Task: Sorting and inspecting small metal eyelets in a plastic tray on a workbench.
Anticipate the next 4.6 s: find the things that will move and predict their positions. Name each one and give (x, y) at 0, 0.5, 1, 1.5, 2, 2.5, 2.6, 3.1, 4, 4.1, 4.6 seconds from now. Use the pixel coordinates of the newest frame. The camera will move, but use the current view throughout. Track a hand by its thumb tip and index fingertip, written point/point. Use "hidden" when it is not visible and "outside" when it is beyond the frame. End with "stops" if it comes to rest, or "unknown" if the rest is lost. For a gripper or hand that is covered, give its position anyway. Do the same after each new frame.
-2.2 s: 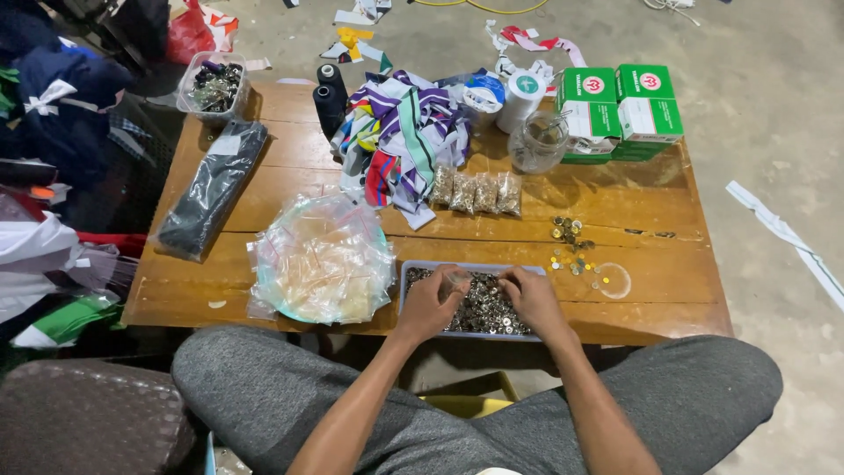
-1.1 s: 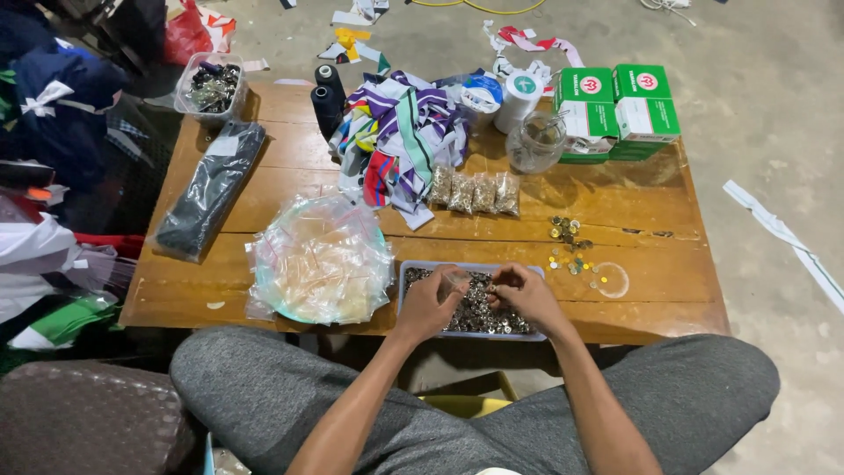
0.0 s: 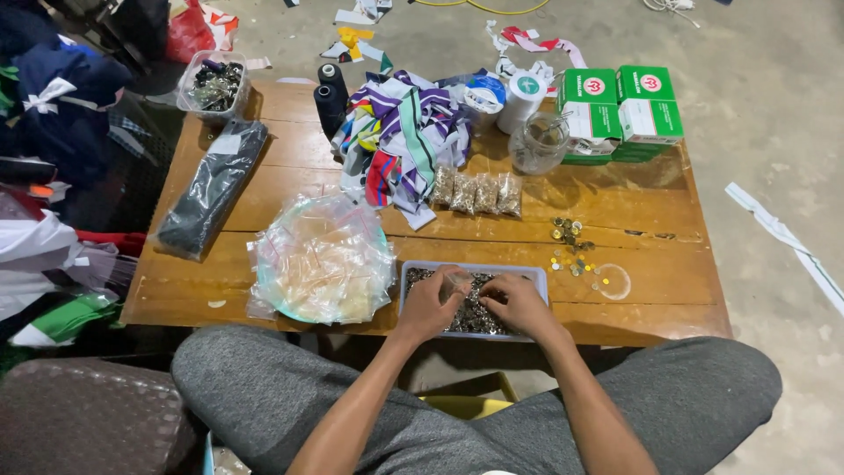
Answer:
small clear plastic bag: (455, 284) (456, 284) (463, 293) (462, 297) (453, 284) (447, 279) (449, 278) (458, 282) (469, 292) stops
left hand: (469, 291)/(466, 276) (469, 288)/(466, 278) (475, 306)/(471, 290) (475, 313)/(469, 291) (465, 286)/(465, 276) (464, 281)/(458, 271) (469, 286)/(462, 271) (471, 298)/(462, 280) (473, 311)/(476, 290) (475, 314)/(479, 292) (471, 310)/(472, 285)
right hand: (485, 303)/(480, 293) (489, 302)/(486, 293) (500, 287)/(494, 269) (491, 295)/(477, 279) (487, 313)/(480, 299) (498, 295)/(490, 285) (500, 287)/(494, 279) (495, 291)/(491, 279) (489, 284)/(491, 276) (486, 286)/(487, 280) (487, 292)/(485, 286)

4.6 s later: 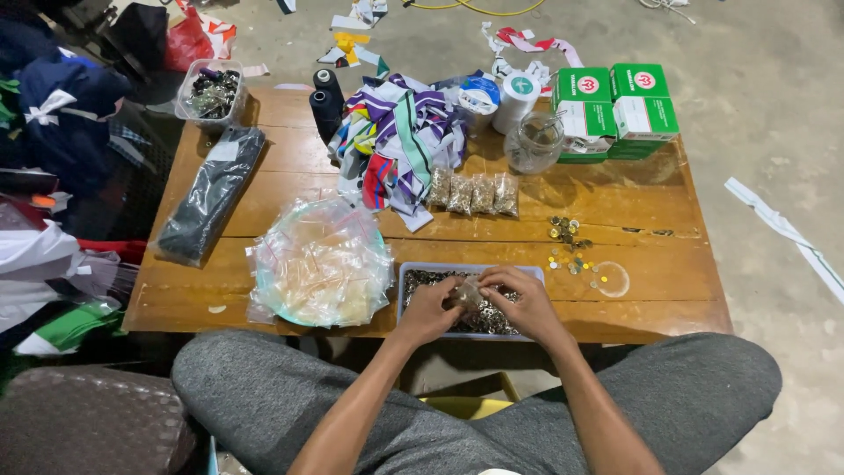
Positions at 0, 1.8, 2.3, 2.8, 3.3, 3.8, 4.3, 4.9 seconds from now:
small clear plastic bag: (466, 296) hidden (471, 293) (457, 287) (435, 274) (427, 273) (447, 283) (456, 290)
left hand: (468, 311)/(469, 286) outside/(785, 466) (486, 321)/(476, 264) (473, 297)/(466, 268) (458, 276)/(440, 257) (442, 268)/(439, 256) (467, 288)/(456, 268) (475, 298)/(467, 275)
right hand: (483, 292)/(481, 286) (495, 285)/(491, 279) (481, 299)/(476, 290) (474, 293)/(468, 286) (462, 312)/(457, 303) (453, 308)/(449, 297) (486, 294)/(490, 288) (490, 282)/(483, 276)

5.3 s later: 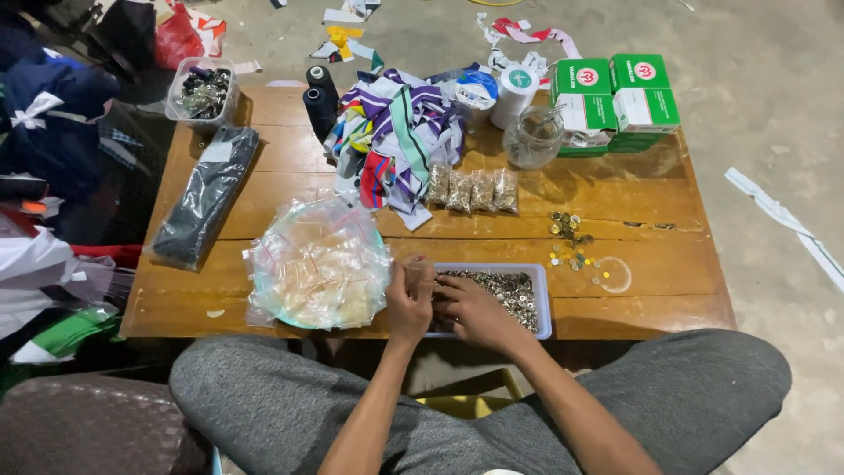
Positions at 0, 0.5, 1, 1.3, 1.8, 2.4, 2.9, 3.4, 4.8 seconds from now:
small clear plastic bag: (419, 277) (427, 277) (430, 277) (432, 277) (437, 280) (439, 280) (440, 281) (438, 280) (463, 294)
left hand: (428, 268)/(424, 259) (442, 271)/(437, 263) (447, 273)/(440, 264) (446, 275)/(441, 266) (452, 279)/(446, 268) (455, 280)/(447, 268) (457, 282)/(448, 271) (456, 282)/(447, 270) (479, 309)/(471, 279)
right hand: (448, 324)/(439, 313) (491, 299)/(482, 291) (496, 291)/(489, 277) (505, 282)/(496, 275) (506, 293)/(500, 280) (496, 301)/(486, 290) (503, 293)/(492, 286) (492, 310)/(485, 301) (490, 287)/(476, 277)

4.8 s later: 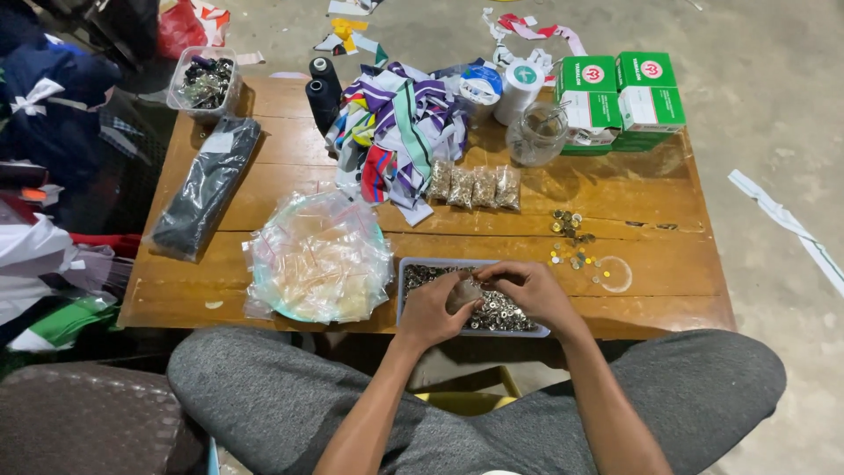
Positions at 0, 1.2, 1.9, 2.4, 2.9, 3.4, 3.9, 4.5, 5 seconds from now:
left hand: (481, 306)/(473, 276) (472, 287)/(459, 270) (471, 283)/(462, 271) (475, 286)/(462, 271) (476, 303)/(469, 275) (470, 283)/(457, 273) (471, 284)/(457, 275) (471, 284)/(457, 273) (476, 291)/(469, 276)
right hand: (492, 284)/(479, 273) (485, 296)/(481, 285) (491, 305)/(479, 293) (488, 299)/(484, 288) (490, 288)/(480, 275) (486, 314)/(480, 303) (481, 299)/(477, 285) (483, 296)/(480, 290) (494, 278)/(489, 267)

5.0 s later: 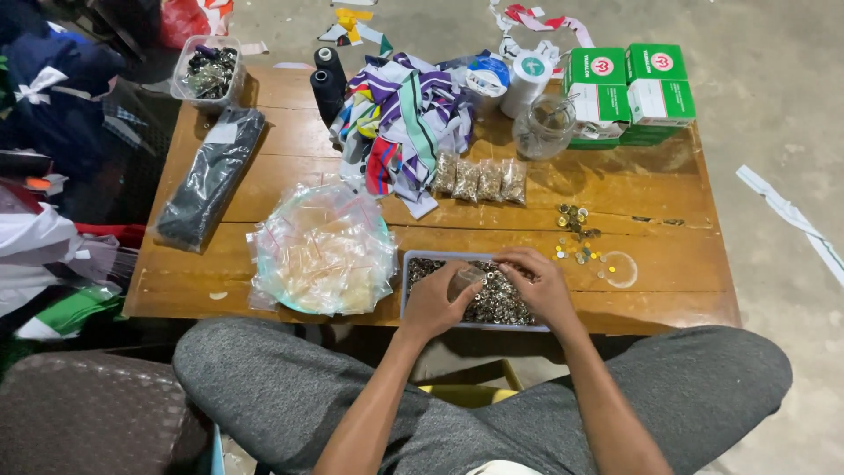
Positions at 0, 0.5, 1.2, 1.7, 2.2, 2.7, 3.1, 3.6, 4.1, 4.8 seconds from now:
left hand: (481, 285)/(473, 270) (468, 270)/(460, 267) (476, 280)/(464, 269) (483, 296)/(475, 274) (482, 300)/(474, 275) (482, 299)/(475, 274) (483, 300)/(477, 275) (483, 299)/(475, 274) (472, 273)/(458, 263) (472, 274)/(457, 265)
right hand: (499, 272)/(494, 261) (482, 316)/(475, 307) (508, 273)/(497, 263) (497, 279)/(494, 263) (494, 284)/(483, 266) (501, 269)/(494, 257) (504, 276)/(492, 259) (498, 273)/(488, 256) (488, 310)/(474, 291) (501, 284)/(490, 263)

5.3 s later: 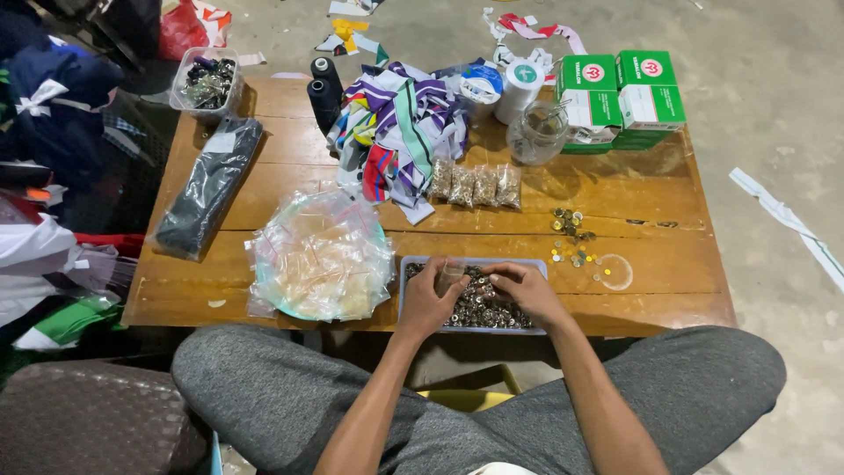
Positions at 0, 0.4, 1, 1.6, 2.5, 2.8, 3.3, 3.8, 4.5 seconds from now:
small clear plastic bag: (450, 274) (450, 276) (468, 289) stops
left hand: (469, 278)/(456, 270) (471, 280)/(456, 270) (473, 303)/(468, 276) stops

